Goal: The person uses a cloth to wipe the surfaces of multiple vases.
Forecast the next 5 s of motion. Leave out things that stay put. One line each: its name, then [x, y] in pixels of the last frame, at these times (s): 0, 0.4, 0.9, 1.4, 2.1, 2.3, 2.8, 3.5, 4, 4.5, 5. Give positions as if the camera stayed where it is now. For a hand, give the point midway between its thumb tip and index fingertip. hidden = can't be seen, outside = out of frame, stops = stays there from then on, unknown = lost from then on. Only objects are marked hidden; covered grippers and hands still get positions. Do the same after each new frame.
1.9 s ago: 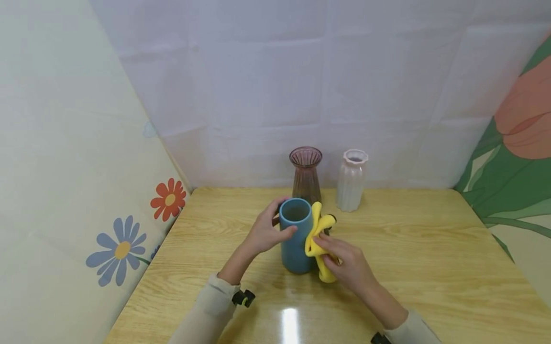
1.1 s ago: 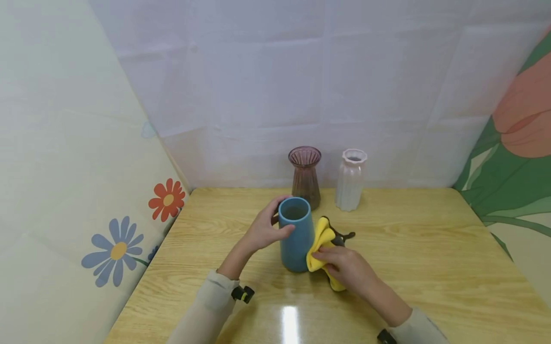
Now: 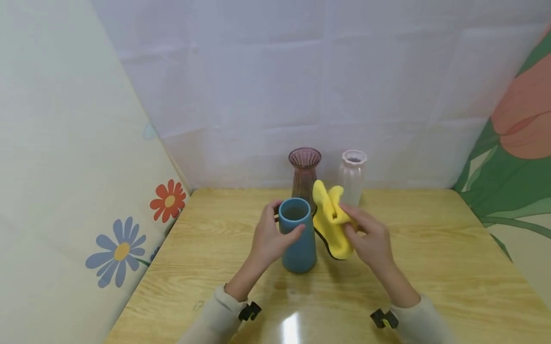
yellow cleaning cloth: [331, 221] [320, 229] [316, 233] [317, 238] [321, 248] [323, 252] [326, 256] [332, 223] [315, 223] [314, 231] [314, 235]
right hand: [334, 217] [313, 225] [306, 235] [307, 240] [309, 252] [309, 256] [311, 265] [336, 215] [312, 218] [306, 228] [304, 235]

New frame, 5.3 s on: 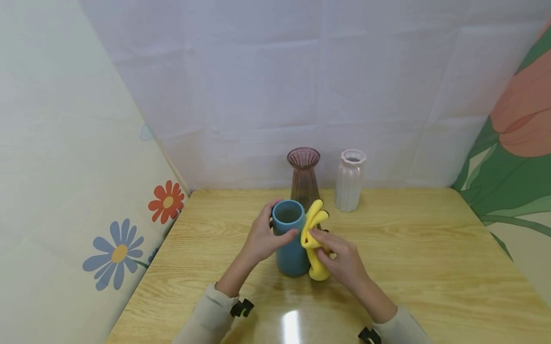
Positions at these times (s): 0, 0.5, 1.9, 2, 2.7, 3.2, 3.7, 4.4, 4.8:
blue ceramic vase: [291, 242] [291, 241] [291, 241] [291, 241] [290, 240] [288, 238] [286, 235] [284, 231] [282, 226]
yellow cleaning cloth: [314, 240] [316, 244] [320, 254] [320, 255] [322, 257] [324, 257] [329, 256] [335, 249] [341, 245]
right hand: [304, 240] [305, 246] [306, 261] [306, 262] [306, 269] [310, 260] [318, 249] [330, 239] [339, 234]

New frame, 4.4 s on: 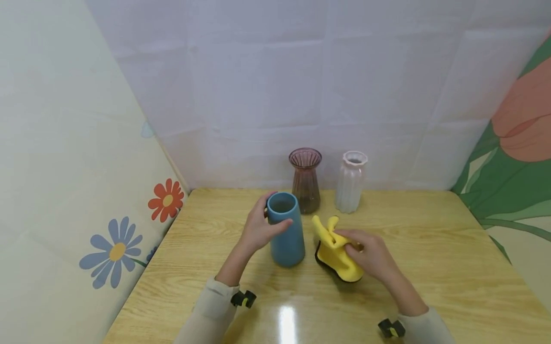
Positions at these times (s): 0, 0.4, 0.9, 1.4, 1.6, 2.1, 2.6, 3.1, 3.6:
blue ceramic vase: [286, 231] [284, 227] [280, 221] [275, 215] [274, 212] [270, 206] [268, 201] [267, 195] [265, 190]
yellow cleaning cloth: [336, 250] [342, 246] [348, 242] [356, 238] [358, 236] [363, 231] [366, 225] [368, 221] [363, 220]
left hand: [275, 205] [273, 201] [267, 196] [262, 189] [260, 187] [257, 180] [254, 175] [251, 170] [251, 165]
right hand: [332, 240] [341, 235] [350, 232] [359, 227] [363, 225] [369, 220] [374, 214] [377, 210] [372, 209]

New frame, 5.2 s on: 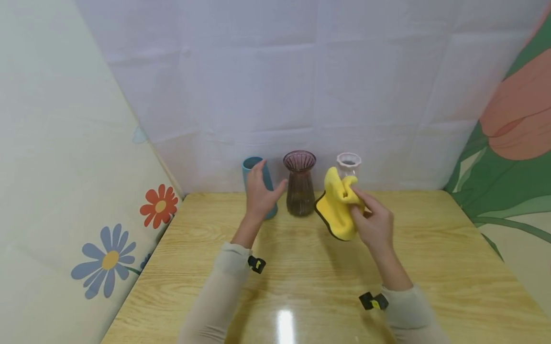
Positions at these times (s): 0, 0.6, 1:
yellow cleaning cloth: [338, 204] [328, 200] [326, 197]
left hand: [267, 170] [276, 169] [281, 168]
right hand: [342, 197] [332, 193] [328, 189]

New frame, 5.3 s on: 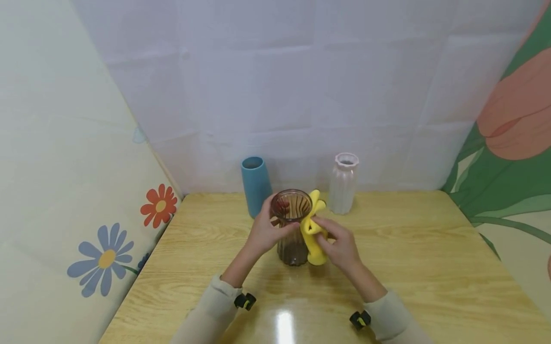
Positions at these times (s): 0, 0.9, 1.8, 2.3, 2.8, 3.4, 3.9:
yellow cleaning cloth: [314, 228] [317, 240] [322, 249] [324, 252] [327, 255] [323, 227] [312, 228]
left hand: [280, 207] [281, 211] [281, 213] [281, 213] [280, 213] [279, 213] [273, 216]
right hand: [305, 226] [304, 239] [307, 253] [308, 258] [312, 261] [321, 223] [306, 229]

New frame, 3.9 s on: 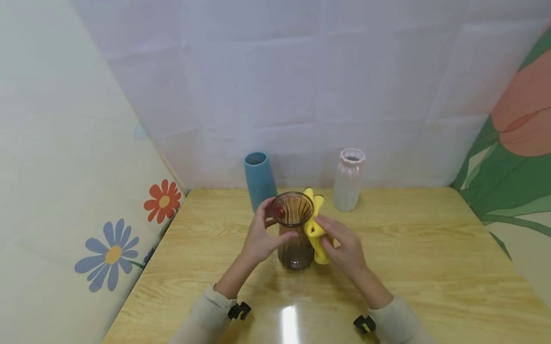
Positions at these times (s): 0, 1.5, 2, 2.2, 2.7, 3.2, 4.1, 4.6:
yellow cleaning cloth: [316, 226] [317, 244] [319, 248] [321, 249] [323, 253] [330, 252] [317, 225] [315, 232]
right hand: [310, 228] [304, 248] [305, 255] [307, 257] [307, 261] [320, 244] [311, 221] [307, 230]

